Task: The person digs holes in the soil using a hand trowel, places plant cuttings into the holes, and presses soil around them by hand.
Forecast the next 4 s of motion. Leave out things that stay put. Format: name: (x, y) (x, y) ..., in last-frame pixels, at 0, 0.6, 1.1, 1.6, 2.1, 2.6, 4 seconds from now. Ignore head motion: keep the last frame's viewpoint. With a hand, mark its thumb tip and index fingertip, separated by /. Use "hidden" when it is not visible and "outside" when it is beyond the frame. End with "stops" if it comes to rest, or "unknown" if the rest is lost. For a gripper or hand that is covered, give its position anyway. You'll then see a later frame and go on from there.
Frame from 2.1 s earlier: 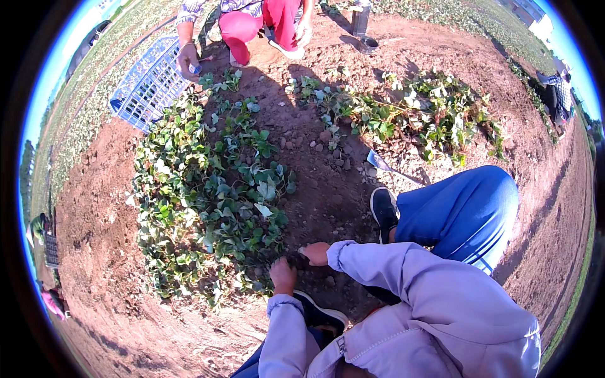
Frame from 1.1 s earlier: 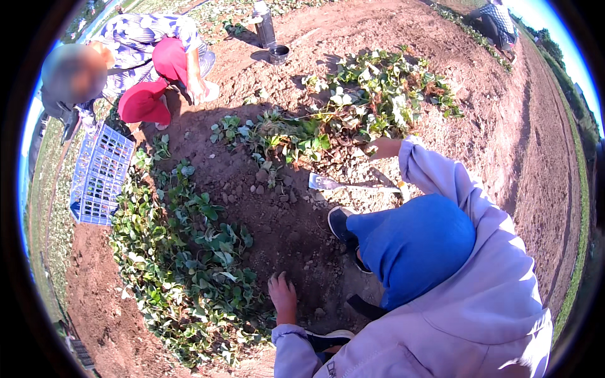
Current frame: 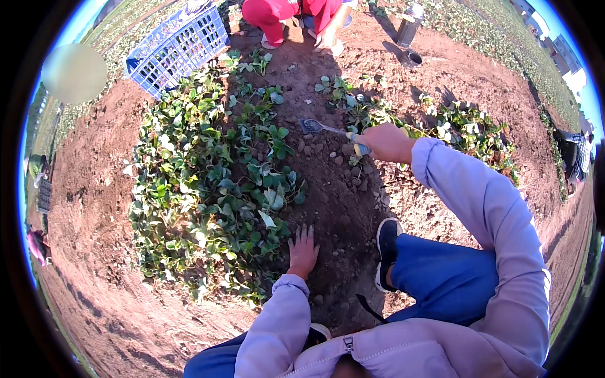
hand trowel with blue and yellow handle: (340, 132) (325, 159) (328, 208) (346, 262) (357, 307) (416, 193) (405, 191)
left hand: (319, 246)/(311, 226) (314, 239)/(309, 225) (296, 231)/(292, 224) (298, 245)/(295, 236) (303, 253)/(306, 241) (313, 260)/(313, 247) (308, 255)/(310, 242)
right hand: (373, 152)/(361, 142) (359, 179)/(351, 176) (367, 226)/(359, 221) (382, 279)/(376, 276) (397, 323)/(392, 318) (458, 218)/(449, 210) (366, 146)/(364, 147)

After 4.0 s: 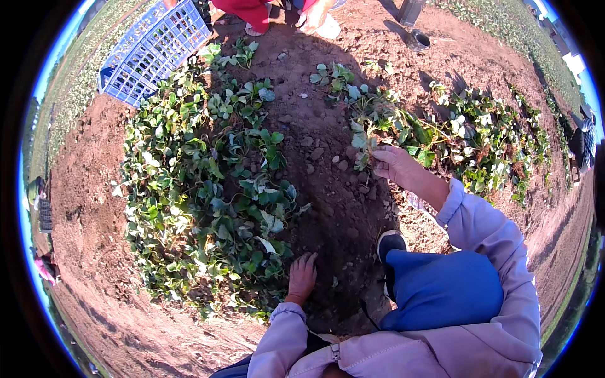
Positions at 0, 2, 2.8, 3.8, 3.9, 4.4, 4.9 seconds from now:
leafy plant cutting: (363, 147) (297, 183) (297, 183) hidden hidden hidden hidden
leafy plant cutting: hidden hidden (273, 157) (277, 152) (297, 136) (294, 171) (296, 178)
right hand: (374, 151)/(371, 152) (300, 153)/(301, 137) (280, 155)/(284, 147) (298, 142)/(301, 141) (308, 148)/(311, 150) (309, 153)/(307, 152) (305, 154)/(305, 154)

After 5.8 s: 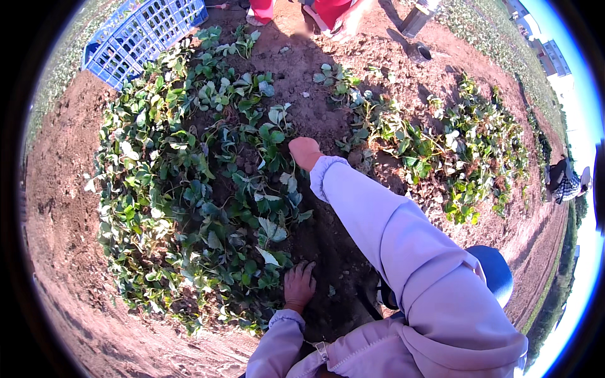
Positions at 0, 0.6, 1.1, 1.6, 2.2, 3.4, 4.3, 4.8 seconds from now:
leafy plant cutting: (290, 172) (298, 170) (303, 169) (303, 169) (303, 169) hidden hidden hidden
leafy plant cutting: hidden hidden hidden hidden (384, 110) (309, 161) (302, 166) (299, 166)
left hand: (311, 277)/(312, 262) (311, 278)/(312, 264) (311, 276)/(311, 262) (309, 276)/(310, 262) (313, 275)/(313, 260) (291, 192)/(291, 179) (290, 183)/(286, 179) (330, 260)/(335, 244)
right hand: (295, 151)/(296, 152) (310, 162)/(305, 146) (326, 141)/(329, 134) (360, 140)/(365, 145) (373, 121)/(373, 118) (303, 181)/(303, 174) (318, 198)/(310, 184) (390, 191)/(386, 187)

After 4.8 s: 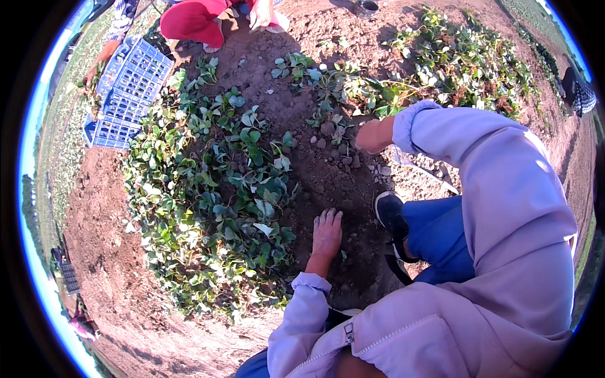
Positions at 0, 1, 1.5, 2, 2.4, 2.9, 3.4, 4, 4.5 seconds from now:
small rooted plant cutting: hidden (339, 124) (322, 160) (321, 184) (326, 194) (310, 195) (292, 185) (299, 189) (296, 188)
left hand: (338, 227)/(338, 211) (319, 247)/(318, 229) (321, 182)/(309, 167) (318, 186)/(319, 181) (322, 190)/(321, 184) (313, 194)/(306, 188) (292, 189)/(283, 183) (303, 190)/(295, 185) (299, 193)/(291, 188)
right hand: (371, 147)/(368, 145) (339, 117)/(337, 114) (328, 152)/(322, 154) (356, 124)/(350, 119) (333, 187)/(323, 181) (317, 191)/(312, 187) (302, 180)/(299, 174) (325, 194)/(322, 192) (318, 184)/(315, 182)

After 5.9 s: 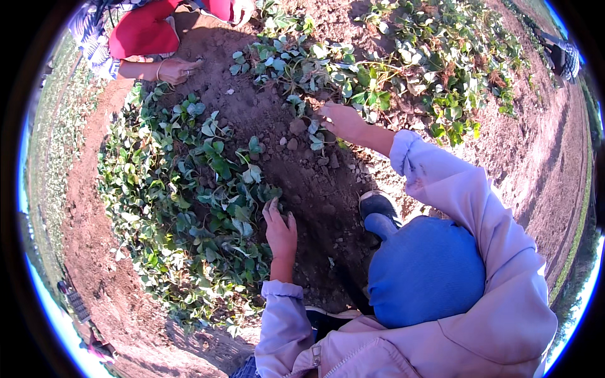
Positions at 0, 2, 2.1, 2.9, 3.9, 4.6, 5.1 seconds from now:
leafy plant cutting: (317, 115) (295, 220) (294, 221) (277, 201) (277, 198) (292, 203) (292, 203)
small plant cutting: hidden (313, 112) (313, 112) (313, 112) (313, 112) (313, 112) (289, 126)
left hand: (290, 214)/(276, 199) (303, 226)/(294, 214) (302, 225)/(295, 213) (286, 218)/(277, 213) (288, 211)/(277, 206) (293, 212)/(281, 205) (288, 193)/(281, 183)
right hand: (323, 125)/(318, 113) (298, 213)/(294, 216) (299, 213)/(294, 216) (310, 208)/(294, 208) (310, 207)/(292, 197) (305, 145)/(296, 135) (297, 126)/(292, 129)

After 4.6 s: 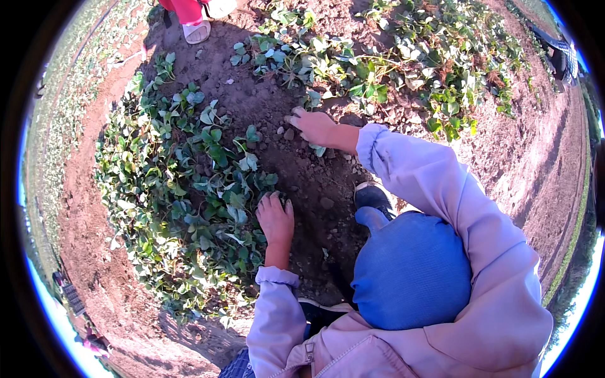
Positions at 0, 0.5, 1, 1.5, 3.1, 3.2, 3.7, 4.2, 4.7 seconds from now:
small plant cutting: (309, 101) (288, 115) (288, 113) (303, 227) (298, 219) (299, 217) (303, 213) (302, 213) hidden
left hand: (288, 202)/(277, 194) (285, 181)/(278, 171) (264, 200)/(263, 190) (310, 226)/(298, 206) (300, 219)/(291, 217) (300, 219)/(291, 217) (299, 220)/(297, 214) (299, 219)/(295, 212) (307, 226)/(297, 209)
right hand: (303, 136)/(294, 125) (295, 115)/(290, 118) (290, 141)/(285, 128) (312, 237)/(308, 237) (325, 221)/(321, 217) (325, 221)/(322, 217) (317, 215)/(309, 211) (320, 216)/(313, 210) (324, 209)/(319, 205)

